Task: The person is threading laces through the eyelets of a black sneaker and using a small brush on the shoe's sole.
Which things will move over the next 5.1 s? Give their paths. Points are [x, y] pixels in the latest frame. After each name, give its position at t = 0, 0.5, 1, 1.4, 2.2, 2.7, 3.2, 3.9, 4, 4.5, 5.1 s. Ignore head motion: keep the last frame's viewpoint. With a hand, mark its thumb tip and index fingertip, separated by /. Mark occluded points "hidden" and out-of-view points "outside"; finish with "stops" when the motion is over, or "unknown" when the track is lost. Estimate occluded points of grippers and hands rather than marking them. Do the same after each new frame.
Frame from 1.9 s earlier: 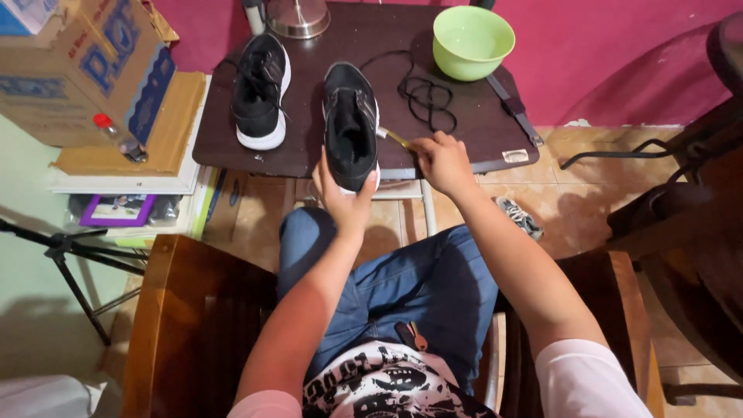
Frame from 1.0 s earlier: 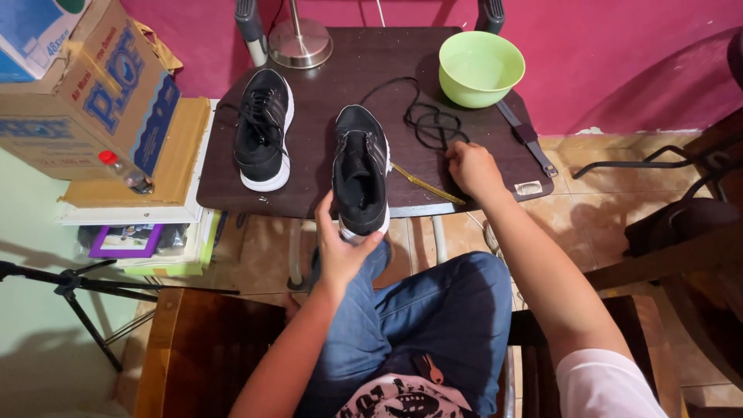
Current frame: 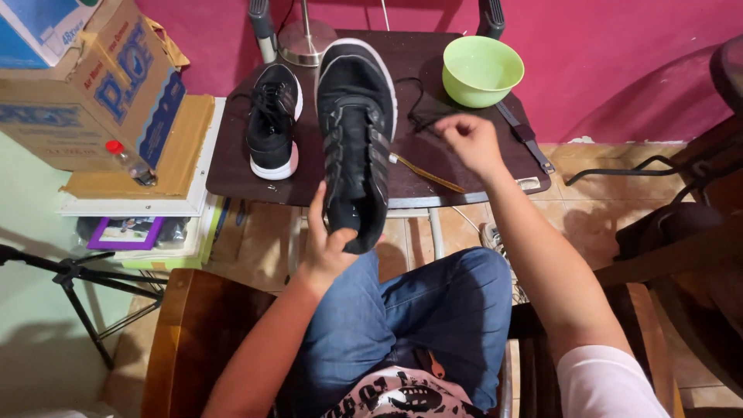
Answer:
black sneaker with white sole: [355, 142] [337, 151] [383, 192] [397, 220] [410, 224] [412, 231] [409, 239] [409, 244] [412, 246] [384, 221] [347, 215]
black shoelace: [418, 110] [436, 121] [449, 207] [477, 195] [466, 255] [468, 241] [463, 226] [455, 212] [455, 213] [457, 213] [417, 200]
left hand: [382, 233]/[352, 232] [377, 245]/[344, 250] [410, 307]/[369, 308] [395, 305]/[378, 315] [388, 318]/[395, 333] [396, 326]/[400, 342] [400, 342]/[401, 357] [398, 341]/[396, 355] [399, 341]/[397, 355] [407, 315]/[379, 325] [386, 306]/[354, 325]
right hand: [447, 130]/[438, 123] [525, 34]/[521, 37] [485, 174]/[465, 164] [462, 232]/[457, 229] [464, 235]/[468, 239] [483, 227]/[476, 230] [448, 263]/[486, 212] [465, 232]/[458, 221] [465, 233]/[447, 224] [415, 326]/[402, 314] [441, 336]/[427, 330]

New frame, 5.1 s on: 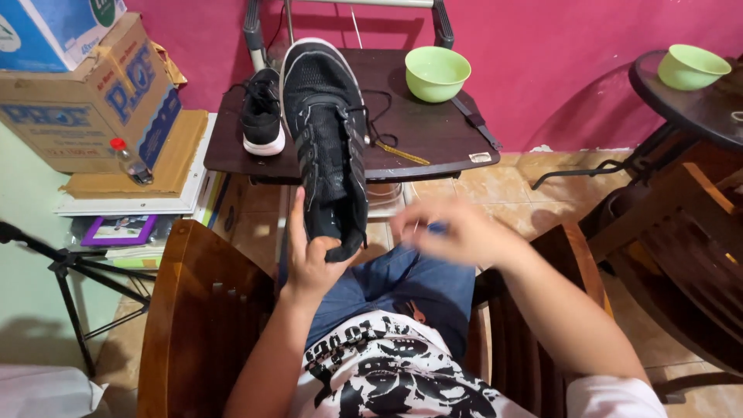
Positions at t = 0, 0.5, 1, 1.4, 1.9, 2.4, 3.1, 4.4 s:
black sneaker with white sole: [325, 149] [341, 153] [110, 200] [97, 149] [345, 154] [388, 183] [398, 202] [404, 191]
black shoelace: [376, 122] [391, 137] [310, 94] [510, 147] [394, 129] [461, 151] [433, 207] [447, 216]
left hand: [359, 229]/[333, 242] [359, 247]/[332, 229] [240, 278]/[124, 324] [223, 246]/[171, 271] [360, 233]/[331, 242] [382, 259]/[356, 255] [400, 276]/[368, 265] [376, 252]/[366, 265]
right hand: [402, 236]/[390, 229] [369, 186]/[366, 163] [502, 63]/[499, 68] [526, 132]/[526, 92] [407, 127]/[392, 102] [462, 62]/[485, 72] [431, 152]/[397, 136] [437, 141]/[412, 121]

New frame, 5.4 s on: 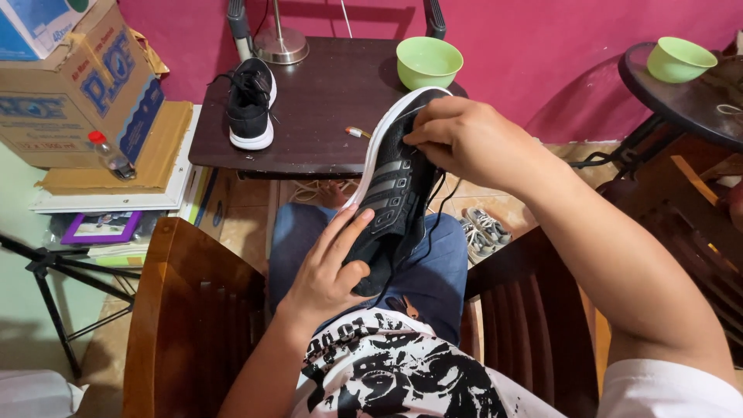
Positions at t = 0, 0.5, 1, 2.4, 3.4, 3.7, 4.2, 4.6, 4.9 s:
black sneaker with white sole: [398, 188] [401, 184] [400, 189] [383, 210] [341, 174] [317, 174] [294, 163] stops
black shoelace: [441, 209] [440, 192] [441, 211] [432, 224] [360, 224] [341, 220] [319, 219] [326, 224] [340, 211]
left hand: [382, 262]/[362, 268] [384, 265]/[360, 268] [383, 272]/[361, 273] [366, 278]/[346, 261] [358, 247]/[328, 235] [347, 234]/[306, 231] [327, 224]/[281, 233] [332, 225]/[286, 236] [344, 225]/[297, 237]
right hand: [420, 147]/[411, 141] [419, 137]/[411, 128] [414, 142]/[409, 141] [391, 158]/[389, 163] [374, 250]/[366, 246] [367, 280]/[365, 278] [376, 262]/[372, 244] [359, 277]/[347, 272] [366, 259]/[357, 260]

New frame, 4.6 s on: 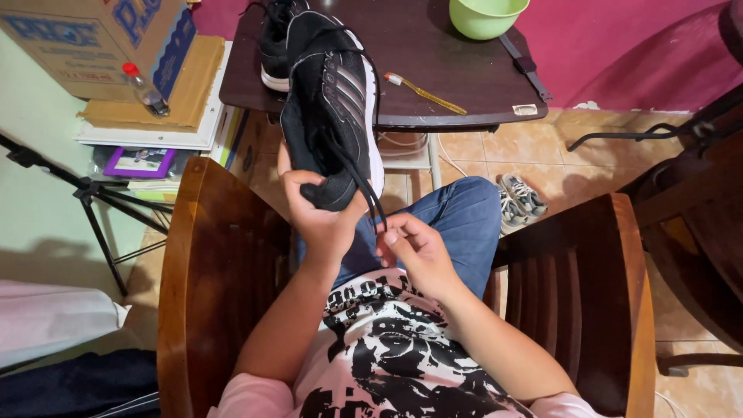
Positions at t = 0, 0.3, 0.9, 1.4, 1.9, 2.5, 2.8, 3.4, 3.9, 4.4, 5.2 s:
black sneaker with white sole: [331, 107] [335, 108] [312, 95] [303, 108] [300, 108] [313, 85] [365, 104] [409, 146] [434, 151] [439, 155] [448, 163]
black shoelace: [358, 176] [374, 163] [365, 186] [366, 229] [365, 217] [365, 207] [386, 173] [437, 182] [447, 174] [459, 204] [470, 206]
left hand: [366, 177]/[317, 185] [379, 179]/[328, 188] [369, 174]/[329, 192] [313, 162]/[282, 126] [346, 164]/[317, 171] [370, 179]/[331, 194] [401, 207]/[366, 215] [411, 224]/[404, 233] [427, 232]/[413, 240] [416, 228]/[407, 237] [435, 242]/[417, 254]
right hand: [389, 235]/[376, 229] [398, 218]/[387, 218] [383, 234]/[371, 250] [419, 319]/[418, 337] unknown

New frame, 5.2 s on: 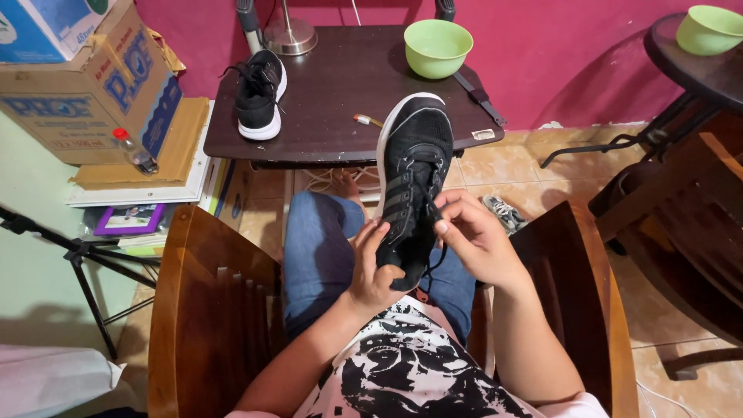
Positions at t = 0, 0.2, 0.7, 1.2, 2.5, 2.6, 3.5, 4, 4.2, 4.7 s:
black sneaker with white sole: [413, 186] [405, 183] [294, 129] [258, 121] [440, 191] [439, 189] [447, 193] [443, 190] [441, 189] [437, 186]
black shoelace: [437, 221] [439, 195] [386, 147] [363, 173] [516, 208] [517, 209] [533, 223] [528, 219] [519, 211] [509, 219]
left hand: [411, 258]/[395, 271] [413, 261]/[388, 271] [351, 219]/[318, 239] [317, 204]/[278, 228] [420, 267]/[395, 268] [421, 266]/[395, 269] [404, 258]/[399, 271] [402, 254]/[401, 265] stops
right hand: [439, 226]/[439, 234] [454, 211]/[453, 206] [479, 193]/[467, 193] [444, 236]/[444, 247] [480, 190]/[487, 180] [480, 191]/[488, 181] [478, 207]/[487, 202] [474, 194]/[479, 187] [474, 186]/[478, 179] [465, 187]/[479, 186]

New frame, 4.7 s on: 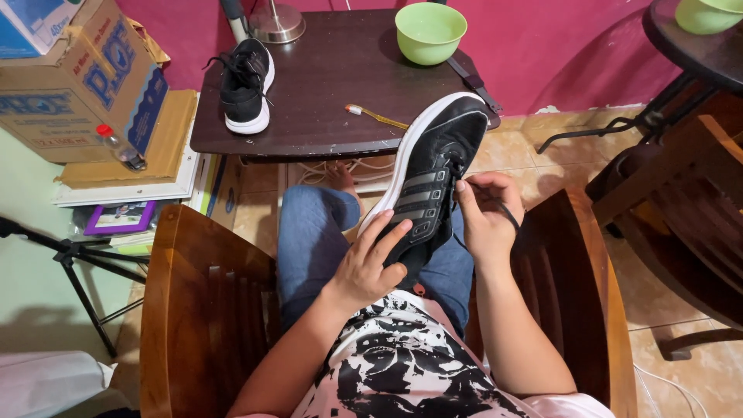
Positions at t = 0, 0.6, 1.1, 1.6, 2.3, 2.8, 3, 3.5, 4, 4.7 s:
black shoelace: [506, 214] [511, 209] [518, 213] [506, 209] [498, 215] [507, 196] [506, 210] [507, 198] [489, 197] [487, 198]
right hand: [460, 182]/[475, 180] [463, 188]/[467, 181] [469, 190]/[477, 178] [461, 178]/[473, 173] [460, 180]/[474, 178] [469, 177]/[493, 174] [465, 178]/[480, 179] [472, 177]/[479, 175] [440, 194]/[467, 169] [454, 189]/[472, 176]

